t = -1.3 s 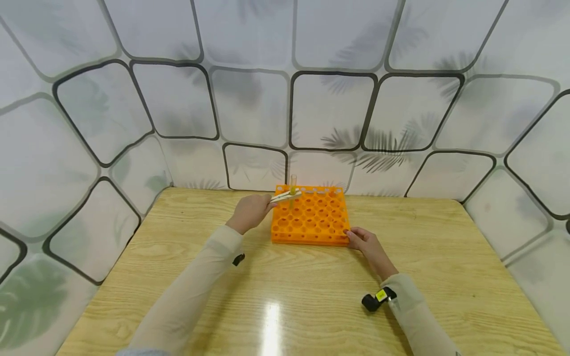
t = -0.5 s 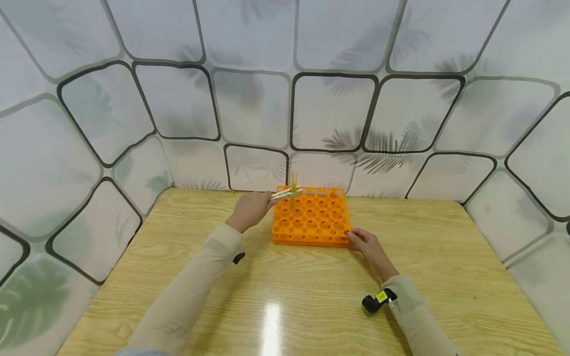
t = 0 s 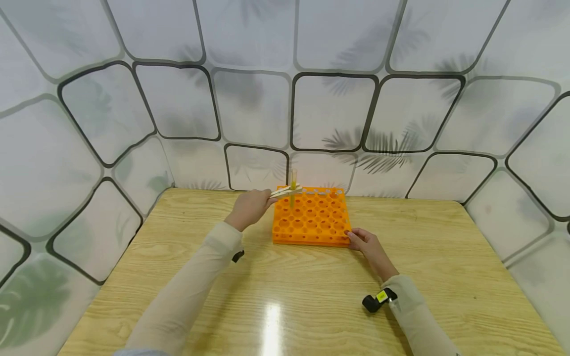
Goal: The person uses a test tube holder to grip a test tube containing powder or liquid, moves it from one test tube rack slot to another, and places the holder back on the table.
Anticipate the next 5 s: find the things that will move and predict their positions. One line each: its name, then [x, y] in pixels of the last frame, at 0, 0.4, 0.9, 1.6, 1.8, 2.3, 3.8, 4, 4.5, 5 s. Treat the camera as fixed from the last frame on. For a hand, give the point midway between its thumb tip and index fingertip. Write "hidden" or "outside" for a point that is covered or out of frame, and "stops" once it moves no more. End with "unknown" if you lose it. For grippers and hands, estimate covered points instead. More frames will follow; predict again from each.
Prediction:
wooden test tube holder: [279, 194] [278, 194] [276, 194] [276, 195] [277, 196] [279, 198] [290, 203] [291, 203] [294, 207] [297, 208]
test tube with yellow liquid: [293, 190] [293, 189] [290, 187] [291, 190] [292, 191] [295, 192] [306, 198] [308, 198] [311, 202] [314, 203]
left hand: [271, 203] [271, 203] [268, 202] [269, 205] [270, 206] [272, 207] [283, 213] [284, 214] [287, 217] [289, 218]

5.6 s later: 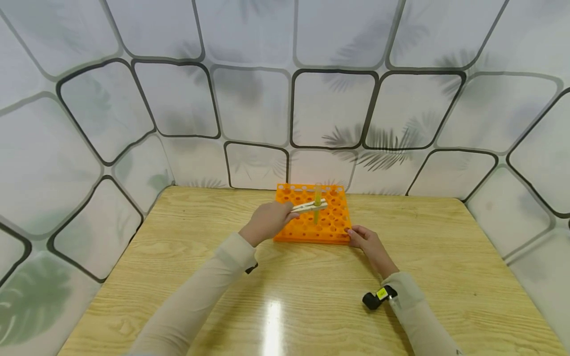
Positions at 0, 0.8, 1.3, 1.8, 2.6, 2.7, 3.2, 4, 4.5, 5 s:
wooden test tube holder: [300, 209] [303, 210] [304, 212] [304, 215] [303, 217] stops
left hand: [292, 218] [295, 220] [295, 222] [295, 225] [296, 227] stops

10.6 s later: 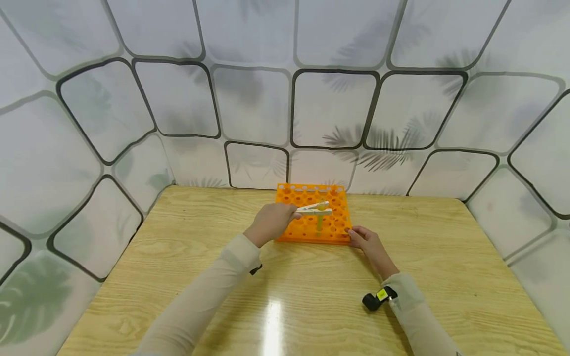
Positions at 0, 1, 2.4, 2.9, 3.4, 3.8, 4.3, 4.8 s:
wooden test tube holder: [304, 210] [303, 207] [305, 203] [306, 202] [306, 199] stops
left hand: [294, 220] [294, 216] [295, 212] [295, 211] stops

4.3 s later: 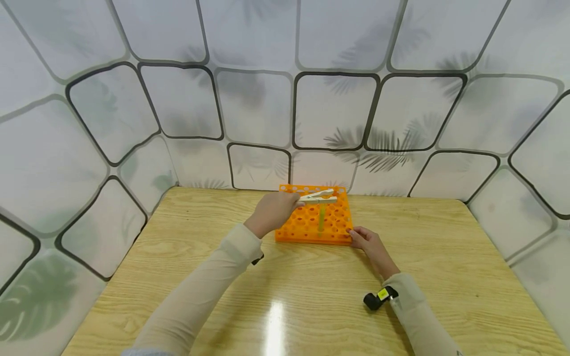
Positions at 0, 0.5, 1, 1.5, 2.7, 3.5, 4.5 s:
wooden test tube holder: [308, 199] [308, 197] [307, 196] [304, 196] [287, 195] [277, 198] [266, 201]
left hand: [298, 208] [298, 207] [297, 207] [295, 206] [277, 205] [270, 208] [261, 212]

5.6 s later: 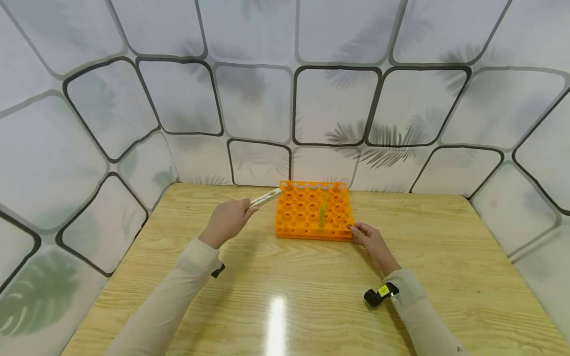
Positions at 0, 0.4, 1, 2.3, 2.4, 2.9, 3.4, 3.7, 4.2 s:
wooden test tube holder: [256, 202] [255, 203] [250, 206] [241, 208] [239, 208] [237, 208] [236, 210] [231, 214] [225, 218]
left hand: [251, 213] [249, 214] [246, 217] [241, 213] [240, 213] [238, 214] [236, 215] [232, 218] [226, 221]

